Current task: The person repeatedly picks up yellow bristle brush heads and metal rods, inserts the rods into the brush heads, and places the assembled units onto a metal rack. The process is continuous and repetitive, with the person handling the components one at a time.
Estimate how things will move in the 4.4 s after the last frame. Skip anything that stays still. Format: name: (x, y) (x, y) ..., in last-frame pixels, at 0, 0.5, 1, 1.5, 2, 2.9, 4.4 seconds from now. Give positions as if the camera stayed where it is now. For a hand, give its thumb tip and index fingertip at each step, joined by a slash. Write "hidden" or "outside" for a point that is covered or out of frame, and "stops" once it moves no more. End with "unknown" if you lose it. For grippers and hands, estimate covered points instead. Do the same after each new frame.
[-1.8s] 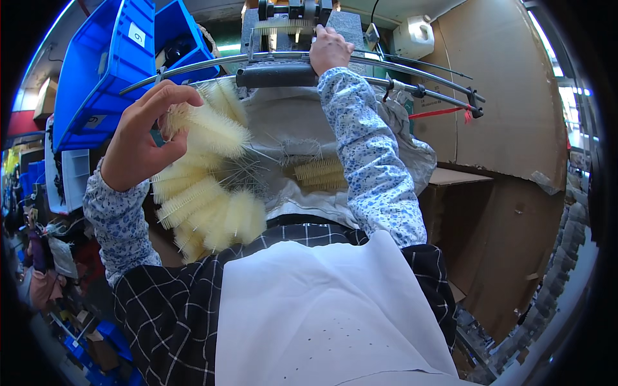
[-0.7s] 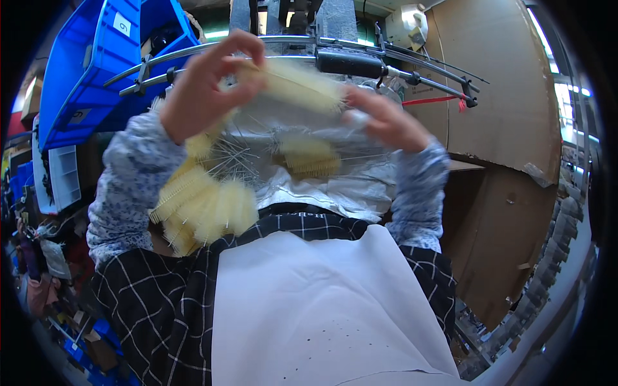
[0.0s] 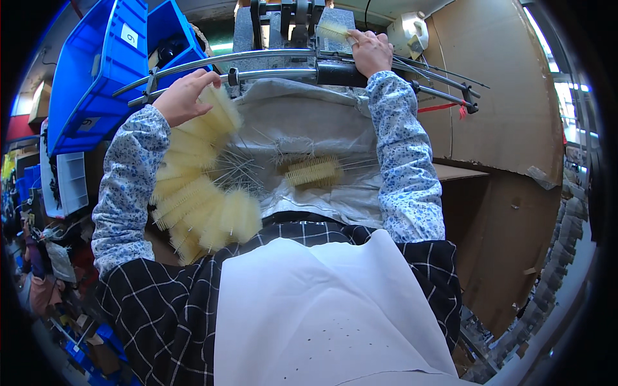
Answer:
sliding carriage with black grip: (348, 75) (348, 75) (348, 75) (324, 72) (270, 75) (349, 74) (349, 74)
yellow bottle brush: (340, 33) (338, 32) (340, 30) (322, 27) (276, 25) (346, 101) (314, 163)
yellow bottle brush: (218, 106) (218, 107) (203, 111) (180, 118) (195, 113) (258, 99) (336, 30)
left hand: (208, 104)/(216, 87) (188, 99)/(201, 84) (170, 108)/(177, 91) (140, 119)/(142, 96) (157, 115)/(161, 93) (216, 91)/(224, 64) (150, 104)/(153, 87)
right hand: (355, 42)/(351, 32) (353, 42)/(349, 31) (361, 39)/(368, 22) (356, 43)/(358, 30) (313, 37)/(314, 29) (396, 87)/(386, 71) (349, 34)/(336, 26)

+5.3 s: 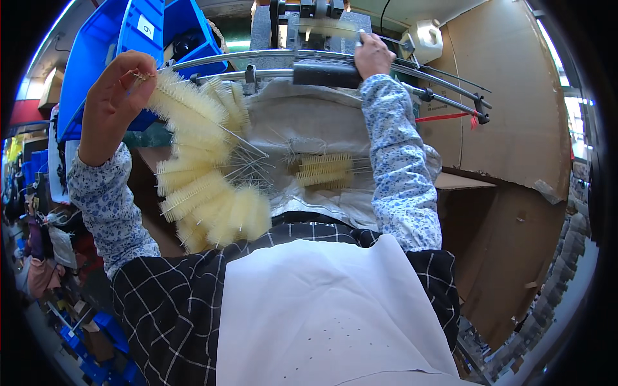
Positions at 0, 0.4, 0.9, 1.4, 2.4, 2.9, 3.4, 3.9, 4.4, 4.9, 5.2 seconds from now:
sliding carriage with black grip: (327, 75) (292, 74) (367, 80) (367, 80) (367, 80) (367, 80) (367, 80) (367, 80) (367, 80) (370, 81) (346, 76)
yellow bottle brush: (328, 28) (298, 26) (363, 34) (391, 38) (401, 34) (331, 167) stops
yellow bottle brush: (189, 103) (218, 103) (196, 104) (202, 105) (206, 114) (271, 121) (361, 52) (353, 37) (354, 32) (366, 34) (344, 31)
yellow bottle brush: hidden hidden hidden hidden hidden hidden (202, 131) (202, 134) (194, 117) (192, 113) (186, 112)
left hand: (146, 86)/(150, 70) (180, 84)/(184, 70) (153, 90)/(157, 77) (157, 89)/(162, 76) (160, 94)/(162, 83) (234, 107)/(240, 89) (194, 132)/(197, 104) (174, 133)/(180, 117) (162, 123)/(164, 98) (156, 125)/(159, 100) (150, 121)/(150, 98)
right hand: (359, 45)/(361, 34) (334, 41)/(335, 30) (396, 48)/(396, 37) (430, 59)/(427, 52) (447, 64)/(449, 46) (376, 133)/(370, 112) (368, 66)/(361, 54) (366, 44)/(358, 31) (361, 36)/(350, 26) (392, 53)/(398, 40) (375, 48)/(378, 35)

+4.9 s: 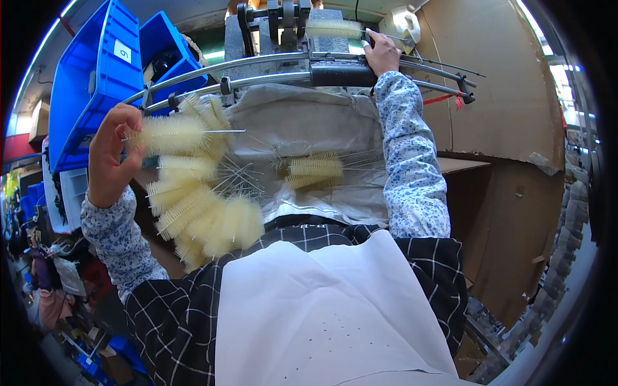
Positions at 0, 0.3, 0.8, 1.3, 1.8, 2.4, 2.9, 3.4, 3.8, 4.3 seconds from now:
sliding carriage with black grip: (344, 75) (320, 74) (259, 80) (339, 74) (339, 74) (339, 74) (339, 74) (339, 74) (331, 74) (268, 79)
yellow bottle brush: (335, 29) (313, 29) (260, 31) (329, 27) (319, 144) (317, 155) stops
yellow bottle brush: (169, 134) (162, 134) (186, 129) (169, 132) (265, 103) (328, 34) (321, 32) (333, 29) (322, 28) (269, 28)
yellow bottle brush: hidden hidden hidden hidden hidden (187, 170) (185, 164) (161, 146) (156, 149) (165, 143)
left hand: (137, 150)/(136, 126) (130, 147)/(127, 125) (148, 140)/(151, 113) (137, 138)/(135, 114) (233, 109)/(233, 87) (177, 178)/(177, 146) (161, 171)/(165, 154) (119, 163)/(110, 140) (119, 158)/(110, 138) (128, 153)/(120, 131)
right hand: (364, 44)/(368, 30) (346, 41)/(348, 28) (296, 39)/(298, 30) (372, 30)/(372, 25) (359, 93)/(346, 81) (344, 40)/(333, 33) (337, 36)/(325, 29) (357, 40)/(361, 22) (356, 42)/(356, 29) (303, 38)/(303, 30)

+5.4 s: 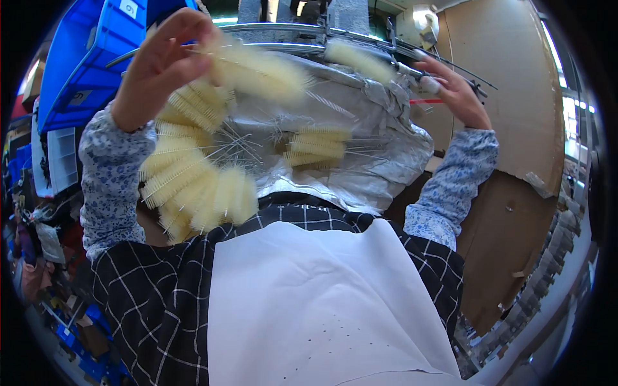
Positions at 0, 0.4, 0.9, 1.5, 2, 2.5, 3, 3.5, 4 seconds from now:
sliding carriage with black grip: (358, 55) (358, 55) (358, 55) (358, 55) (338, 56) (279, 48) (357, 56) stops
yellow bottle brush: (360, 62) (311, 122) (311, 122) (311, 122) (311, 122) (311, 122) (311, 122) (311, 122) hidden
yellow bottle brush: (259, 71) (325, 27) (345, 15) (355, 14) (337, 10) (286, 1) (356, 13) (337, 99) (317, 129)
yellow bottle brush: hidden hidden (199, 120) (178, 102) (151, 104) (195, 92) (169, 78) (268, 67) (349, 22)
left hand: (204, 65)/(218, 31) (205, 99)/(215, 69) (182, 123)/(190, 102) (148, 111)/(151, 84) (108, 117)/(111, 83) (151, 97)/(165, 64) (114, 80)/(120, 52) (220, 60)/(228, 40) (169, 132)/(170, 116)
right hand: (423, 74)/(416, 59) (347, 46)/(340, 31) (361, 23)/(355, 14) (373, 25)/(380, 8) (370, 29)/(373, 17) (322, 16)/(323, 9) (392, 24)/(392, 17) (398, 76)/(385, 57) (372, 33)/(365, 19)

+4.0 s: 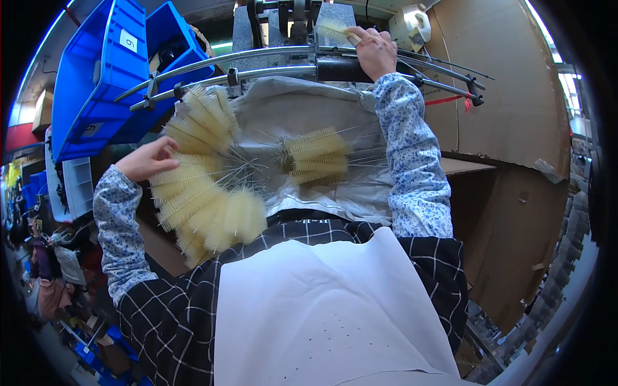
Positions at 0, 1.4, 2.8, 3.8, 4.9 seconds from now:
sliding carriage with black grip: (348, 69) (328, 70) (350, 70) stops
yellow bottle brush: (338, 33) (324, 23) (353, 60) (304, 124) (304, 124)
yellow bottle brush: (186, 166) (145, 132) (247, 108) (335, 28) (335, 21)
yellow bottle brush: hidden hidden hidden (188, 149) (199, 112)
left hand: (177, 163)/(176, 147) (119, 136)/(113, 116) (204, 99)/(216, 75) (177, 161)/(175, 144) (177, 128)/(183, 103)
right hand: (359, 42)/(350, 29) (358, 37)/(359, 24) (414, 63)/(406, 50) (351, 34)/(343, 25) (349, 29)/(340, 14)

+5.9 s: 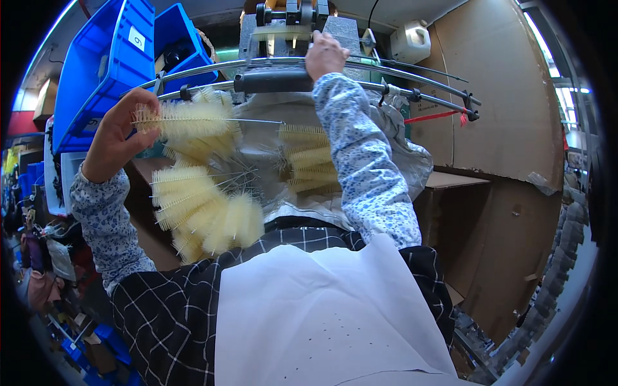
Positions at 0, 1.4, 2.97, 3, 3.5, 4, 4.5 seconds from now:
sliding carriage with black grip: (277, 81) (356, 83) (356, 83) (356, 83) (358, 86) (313, 81) (284, 80)
yellow bottle brush: (283, 33) (364, 37) (308, 142) stops
yellow bottle brush: (185, 120) (223, 142) (341, 39) (341, 39) (354, 40) (313, 34) (287, 33)
yellow bottle brush: hidden hidden (195, 131) (192, 127) (175, 121) (166, 118) (189, 116)
left hand: (152, 134)/(156, 108) (179, 144)/(188, 119) (171, 127)/(176, 114) (165, 123)/(171, 109) (130, 115)/(136, 96) (125, 120)/(127, 97) (143, 113)/(147, 91)
right hand: (317, 47)/(320, 37) (417, 49)/(408, 40) (359, 45)/(347, 34) (358, 43)/(345, 32) (380, 55)/(387, 42) (347, 49)/(347, 40) (323, 46)/(323, 38)

